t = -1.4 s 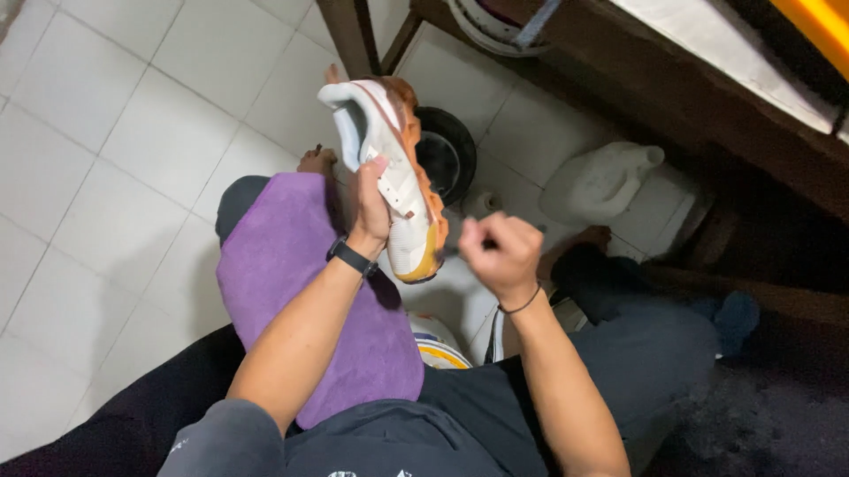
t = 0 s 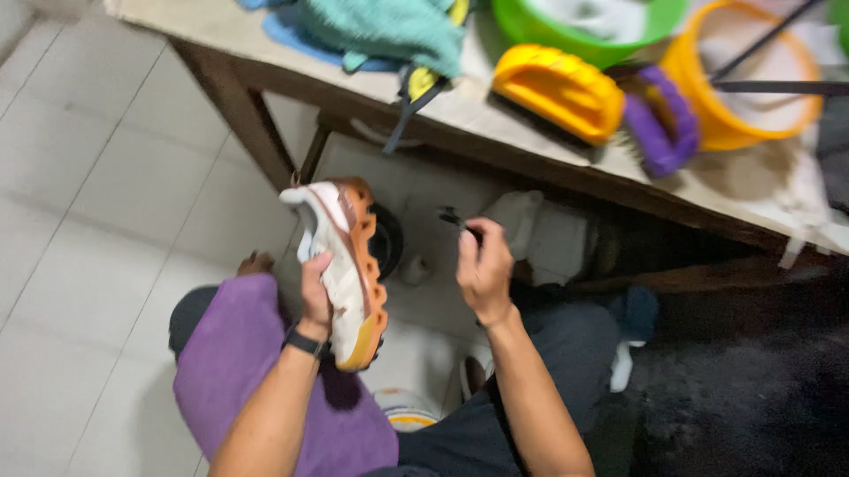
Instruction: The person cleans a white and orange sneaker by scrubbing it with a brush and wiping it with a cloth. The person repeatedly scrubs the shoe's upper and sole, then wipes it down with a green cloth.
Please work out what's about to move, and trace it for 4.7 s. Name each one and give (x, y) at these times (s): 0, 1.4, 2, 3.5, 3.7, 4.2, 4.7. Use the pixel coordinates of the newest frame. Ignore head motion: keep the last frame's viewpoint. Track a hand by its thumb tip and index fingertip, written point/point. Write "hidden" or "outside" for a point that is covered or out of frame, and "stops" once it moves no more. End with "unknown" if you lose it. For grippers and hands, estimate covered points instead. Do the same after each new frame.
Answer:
white and orange sneaker: (345, 272) (332, 280) (321, 307) (301, 267) (299, 265) (279, 262) (242, 273)
green cloth: (385, 29) (369, 179) (329, 208) (378, 333) (399, 310) (383, 350) (371, 329)
small black brush: (463, 225) (716, 204) stops
left hand: (331, 250)/(339, 255) (305, 271)/(322, 266) (325, 279)/(310, 238) (288, 268)/(263, 235) (285, 267)/(274, 245) (256, 263)/(266, 247) (206, 275)/(242, 253)
right hand: (475, 234)/(474, 230) (310, 226)/(331, 227) (330, 206)/(309, 180) (358, 339)/(366, 334) (386, 304)/(387, 299) (375, 342)/(376, 336) (355, 333)/(361, 322)

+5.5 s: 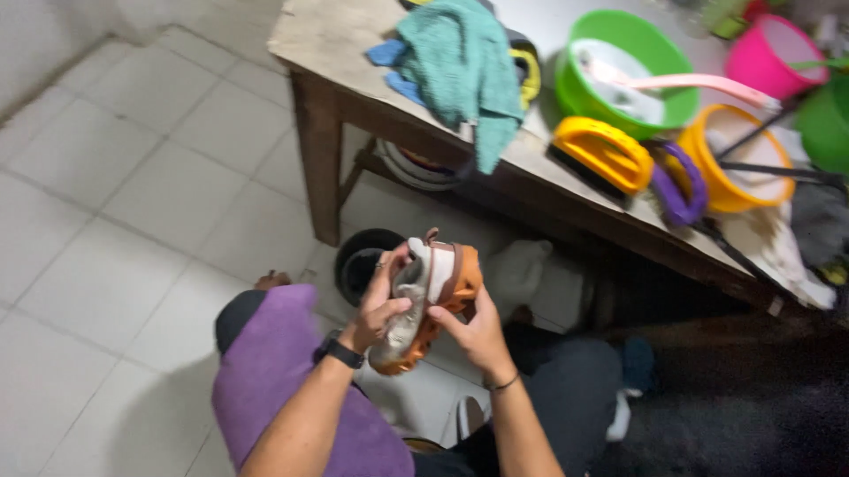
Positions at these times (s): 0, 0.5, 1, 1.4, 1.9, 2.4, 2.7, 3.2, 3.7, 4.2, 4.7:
white and orange sneaker: (427, 299) (437, 286) (438, 273) (429, 270) (422, 273) (403, 288) (392, 294) (392, 284) (409, 286) (413, 289) (419, 289)
small black brush: (736, 253) (727, 245) (803, 214) (753, 138) (817, 128) (579, 241) (488, 285) (468, 274) (478, 281) (473, 283) (471, 280)
left hand: (414, 309)/(411, 246) (459, 322)/(434, 257) (469, 312)/(429, 260) (461, 302)/(416, 251) (453, 304)/(405, 252) (434, 313)/(397, 273) (429, 326)/(400, 288) (425, 308)/(401, 280) (433, 311)/(406, 276) (437, 318)/(413, 276) (448, 323)/(420, 268)
right hand: (429, 311)/(451, 274) (709, 278)/(701, 261) (842, 252)/(837, 238) (787, 142)/(794, 137) (848, 147)/(846, 146) unknown

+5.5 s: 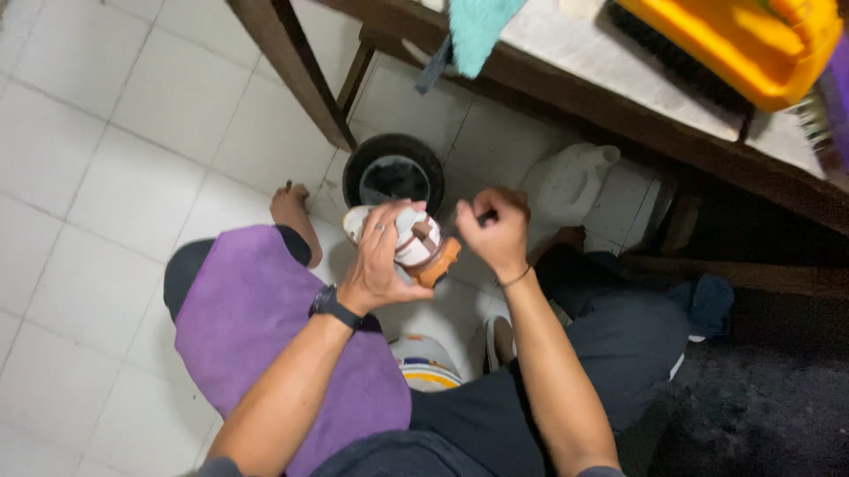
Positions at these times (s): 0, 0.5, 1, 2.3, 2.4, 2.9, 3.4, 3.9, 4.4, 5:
white and orange sneaker: (414, 242) (418, 243) (418, 242) (411, 243) (410, 239) (405, 237) (405, 234) (402, 232) (402, 229) (399, 223)
small black brush: (484, 219) (484, 219) (481, 219) (474, 232) (465, 239) (458, 243) (457, 243) (459, 242) (466, 239) (484, 218)
left hand: (445, 289)/(419, 213) (445, 290)/(418, 211) (446, 289)/(417, 213) (437, 279)/(410, 218) (438, 273)/(406, 219) (437, 268)/(397, 225) (436, 263)/(392, 226) (435, 261)/(388, 225) (432, 262)/(385, 223) (429, 256)/(381, 219)
right hand: (460, 202)/(476, 218) (460, 204)/(476, 218) (458, 205)/(474, 218) (457, 206)/(475, 225) (450, 213)/(470, 234) (446, 218)/(463, 237) (445, 219)/(464, 239) (446, 216)/(465, 238) (453, 212)/(469, 234) (467, 202)/(477, 225)

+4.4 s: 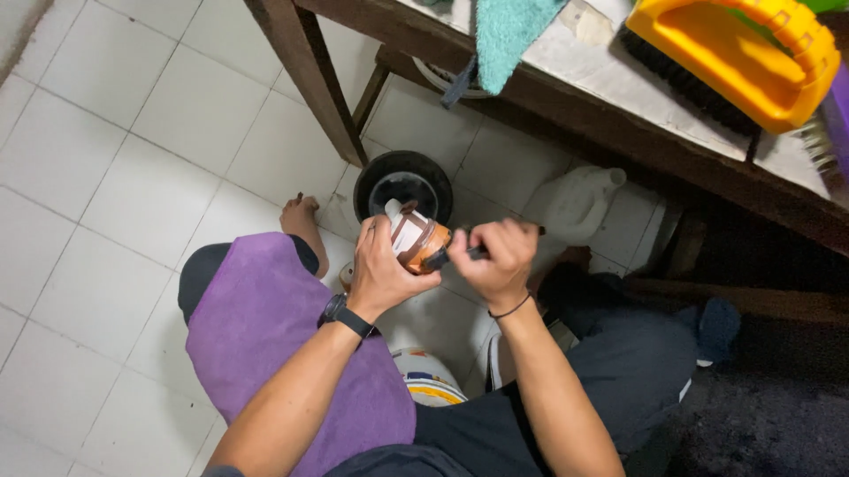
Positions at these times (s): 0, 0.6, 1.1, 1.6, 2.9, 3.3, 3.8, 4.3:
white and orange sneaker: (413, 241) (410, 235) (412, 236) (416, 241) (413, 251) (413, 248) (420, 244) (428, 251)
small black brush: (475, 252) (493, 232) (489, 231) (496, 228) (470, 252) (493, 234) (495, 236) (498, 242)
left hand: (441, 274)/(396, 235) (438, 268)/(393, 231) (440, 269)/(395, 228) (440, 275)/(398, 231) (446, 279)/(403, 238) (445, 278)/(405, 238) (439, 282)/(410, 228) (446, 300)/(426, 228)
right hand: (463, 226)/(478, 247) (476, 216)/(486, 239) (476, 212)/(484, 236) (477, 213)/(486, 232) (466, 227)/(475, 248) (475, 220)/(483, 240) (480, 217)/(489, 236) (480, 224)/(491, 239)

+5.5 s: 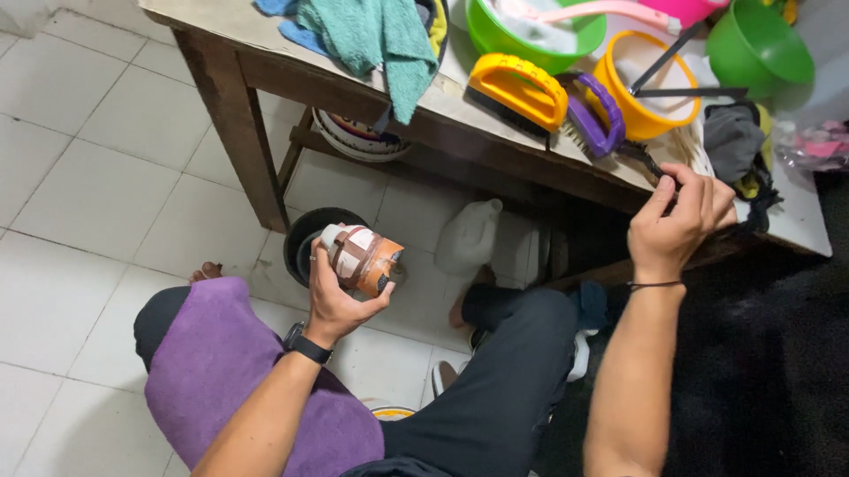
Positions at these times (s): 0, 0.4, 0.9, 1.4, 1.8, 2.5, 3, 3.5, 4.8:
white and orange sneaker: (361, 260) (337, 247) (303, 246) (305, 276) (336, 258) (312, 278) (319, 263) (342, 268) (390, 272)
green cloth: (378, 40) (378, 40) (373, 41) (363, 238) (367, 267) (368, 267) (380, 251) (388, 7) (417, 16)
left hand: (390, 286)/(340, 234) (375, 271)/(307, 228) (341, 260)/(289, 237) (366, 286)/(334, 267) (373, 285)/(342, 255) (366, 297)/(348, 260) (346, 269)/(308, 231) (369, 311)/(355, 261) (366, 249)/(395, 246)
right hand: (670, 181)/(662, 173) (531, 141)/(529, 141) (399, 103)/(406, 79) (360, 229)/(358, 232) (363, 279)/(377, 249) (368, 280)/(370, 277) (380, 265)/(388, 263) (370, 70)/(383, 45) (481, 162)/(474, 172)

